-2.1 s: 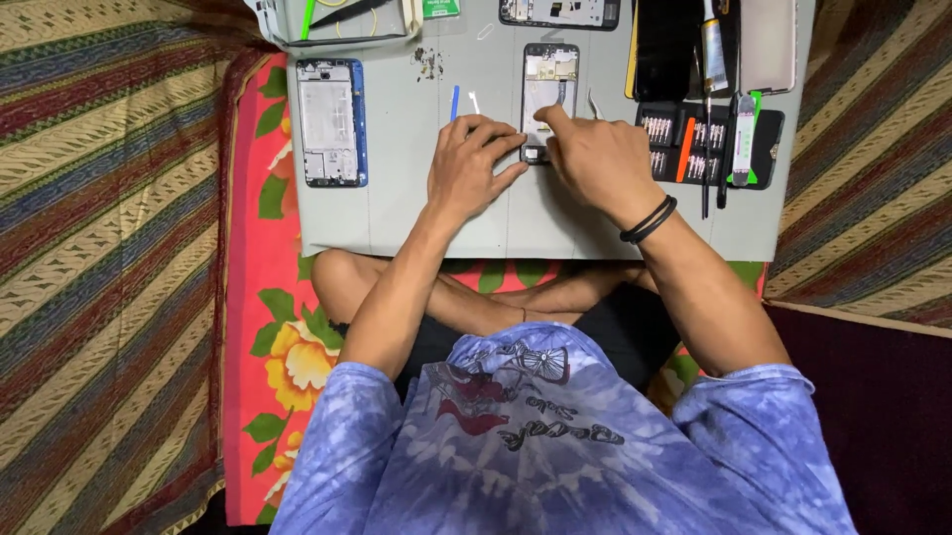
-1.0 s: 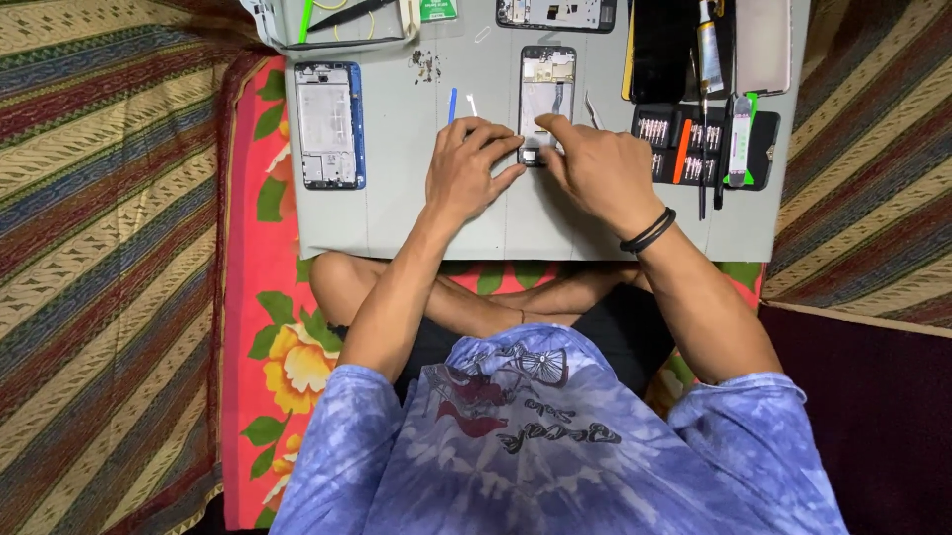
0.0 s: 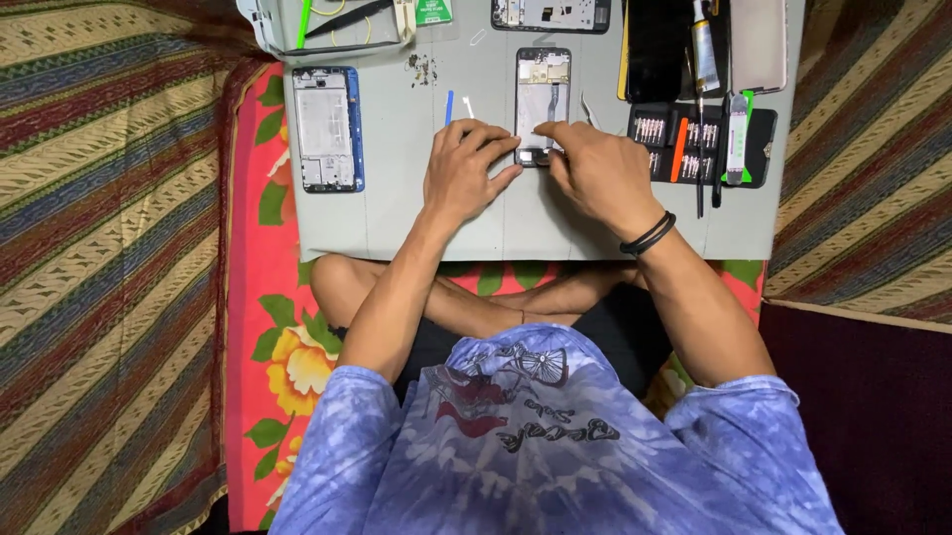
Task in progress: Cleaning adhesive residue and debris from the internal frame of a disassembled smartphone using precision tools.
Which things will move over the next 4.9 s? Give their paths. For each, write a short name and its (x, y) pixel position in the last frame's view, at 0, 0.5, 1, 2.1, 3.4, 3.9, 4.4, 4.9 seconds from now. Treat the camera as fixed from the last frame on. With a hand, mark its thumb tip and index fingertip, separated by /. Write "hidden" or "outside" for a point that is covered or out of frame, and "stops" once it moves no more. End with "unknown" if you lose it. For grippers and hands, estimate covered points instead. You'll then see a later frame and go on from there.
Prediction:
gold precision screwdriver: (544, 150) (545, 151) (556, 156) (568, 177) (581, 174) (586, 170) (584, 166) (576, 169)
left hand: (519, 165)/(517, 142) (519, 164)/(517, 142) (521, 165)/(518, 141) (508, 146)/(508, 145) outside (538, 148)/(536, 131) (531, 164)/(528, 148) (531, 165)/(529, 150)
right hand: (554, 157)/(546, 130) (555, 154)/(550, 133) (570, 154)/(565, 134) (572, 170)/(570, 163) (582, 173)/(582, 166) (577, 166)/(586, 155) (581, 171)/(583, 166) (574, 170)/(575, 167)

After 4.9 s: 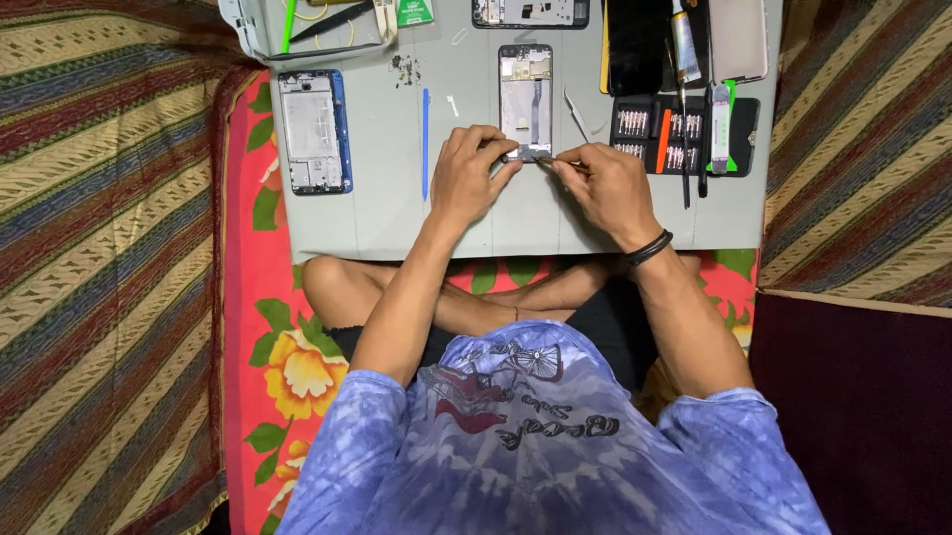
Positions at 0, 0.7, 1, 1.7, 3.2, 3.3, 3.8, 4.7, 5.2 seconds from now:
gold precision screwdriver: (562, 163) (553, 155) hidden hidden hidden hidden hidden (532, 147) (546, 148)
right hand: (559, 164)/(561, 162) (553, 153)/(560, 156) (539, 140)/(569, 136) (541, 133)/(547, 134) (543, 152)/(537, 124) (545, 144)/(542, 126) (541, 146)/(536, 125) (542, 146)/(539, 120) (557, 153)/(551, 137)

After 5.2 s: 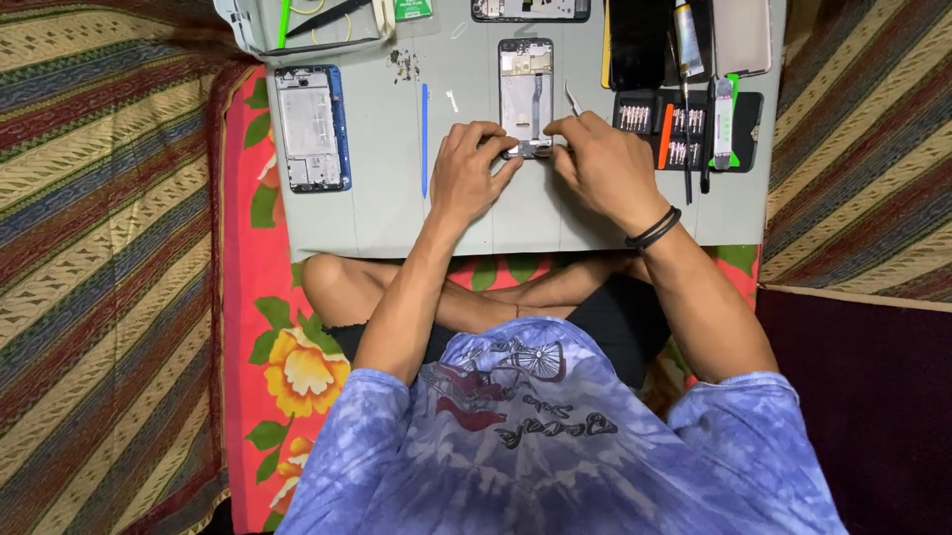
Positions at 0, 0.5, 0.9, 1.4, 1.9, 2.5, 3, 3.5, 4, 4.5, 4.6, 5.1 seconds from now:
gold precision screwdriver: (549, 144) (561, 151) (558, 157) (562, 184) (559, 186) (558, 190) (583, 167) (566, 150) (560, 148) hidden hidden hidden
left hand: (519, 157)/(514, 145) (523, 158)/(518, 140) (516, 153)/(519, 150) (518, 66)/(516, 59) outside outside (512, 115)/(517, 106) (521, 158)/(514, 143) stops
right hand: (559, 149)/(553, 133) (571, 150)/(563, 138) (565, 152)/(557, 141) (569, 183)/(570, 173) (568, 182)/(569, 173) (567, 183)/(567, 173) (571, 168)/(581, 156) (557, 156)/(565, 148) (554, 154)/(562, 149) (554, 124)/(567, 125) (549, 123)/(566, 122) (530, 122)/(544, 115)

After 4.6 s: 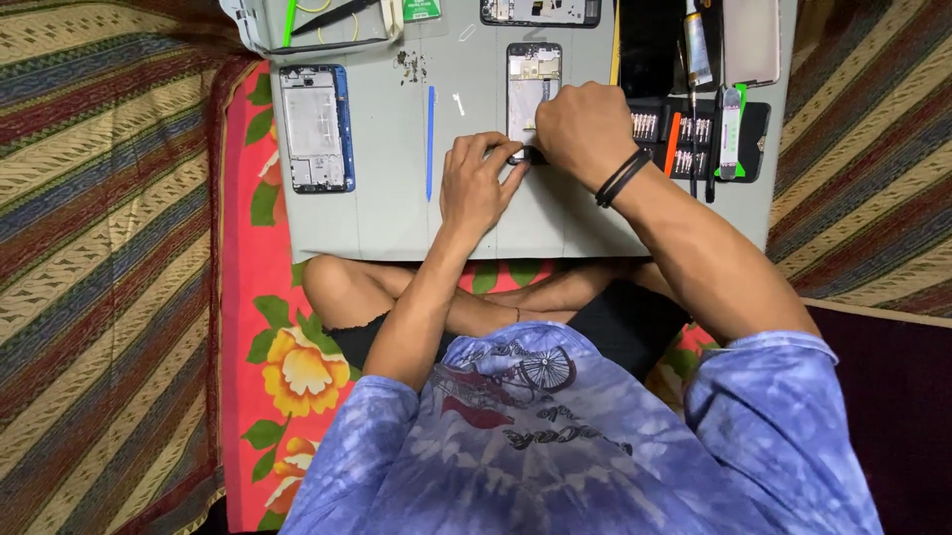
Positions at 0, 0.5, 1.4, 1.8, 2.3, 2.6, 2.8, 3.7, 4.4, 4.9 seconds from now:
gold precision screwdriver: hidden hidden hidden hidden hidden hidden hidden (550, 139) (571, 140) (580, 169)
right hand: (555, 128)/(572, 127) (536, 126)/(551, 120) (551, 124)/(543, 102) (551, 123)/(559, 111) (545, 124)/(559, 110) (557, 130)/(560, 122) (556, 137)/(555, 118) (553, 142)/(551, 120) (579, 146)/(571, 138) (584, 173)/(579, 163)

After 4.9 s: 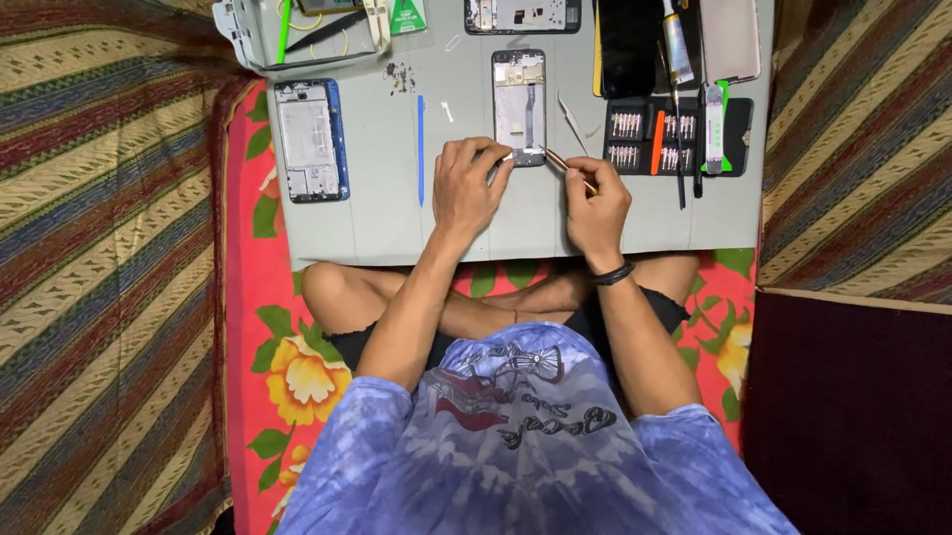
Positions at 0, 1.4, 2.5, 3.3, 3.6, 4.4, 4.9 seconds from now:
gold precision screwdriver: (570, 169) (482, 157) stops
silver metal tweezers: (573, 125) (576, 143) (559, 163) (558, 160) (563, 153) (605, 16) (581, 135)
left hand: (512, 162)/(509, 155) (477, 169)/(473, 154) (480, 171)/(476, 156) (481, 171)/(477, 157) (481, 171)/(477, 157) (476, 169)/(473, 153) (481, 174)/(477, 161)
right hand: (574, 173)/(569, 164) (579, 157)/(575, 145) (555, 169)/(558, 166) (557, 168)/(559, 166) (569, 156)/(567, 155) (593, 30)/(599, 27) (580, 145)/(587, 133)

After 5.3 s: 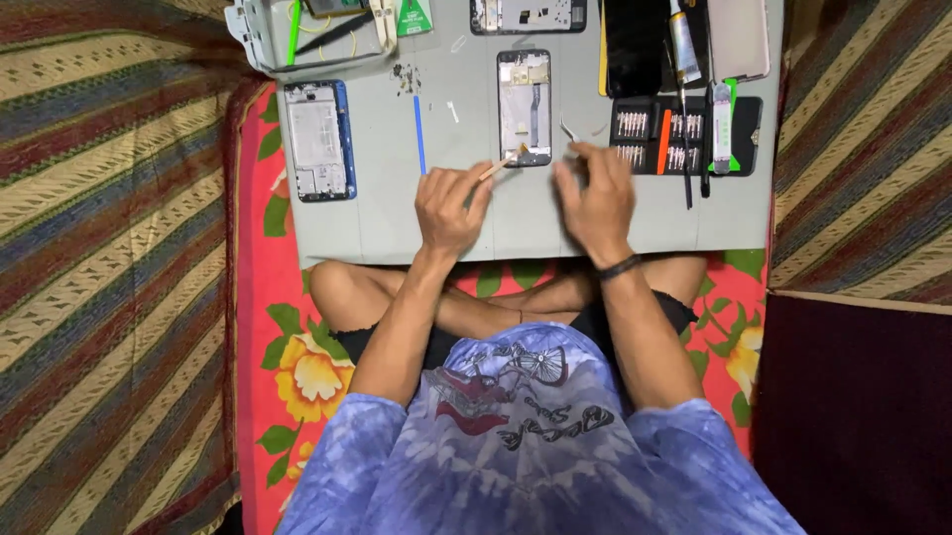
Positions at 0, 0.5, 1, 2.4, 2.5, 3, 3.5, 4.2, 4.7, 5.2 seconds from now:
gold precision screwdriver: (497, 166) (584, 162) (578, 164) hidden hidden hidden hidden hidden (552, 151) (555, 153)
left hand: (492, 182)/(490, 170) (519, 174)/(516, 158) (514, 171)/(513, 165) stops
right hand: (556, 169)/(567, 153) (585, 157)/(584, 153) (574, 165)/(583, 164) (568, 140)/(575, 147) (556, 142)/(562, 147) (556, 144)/(556, 137) (558, 146)/(558, 135) (560, 149)/(554, 138) (561, 155)/(556, 138) (563, 159)/(558, 136)

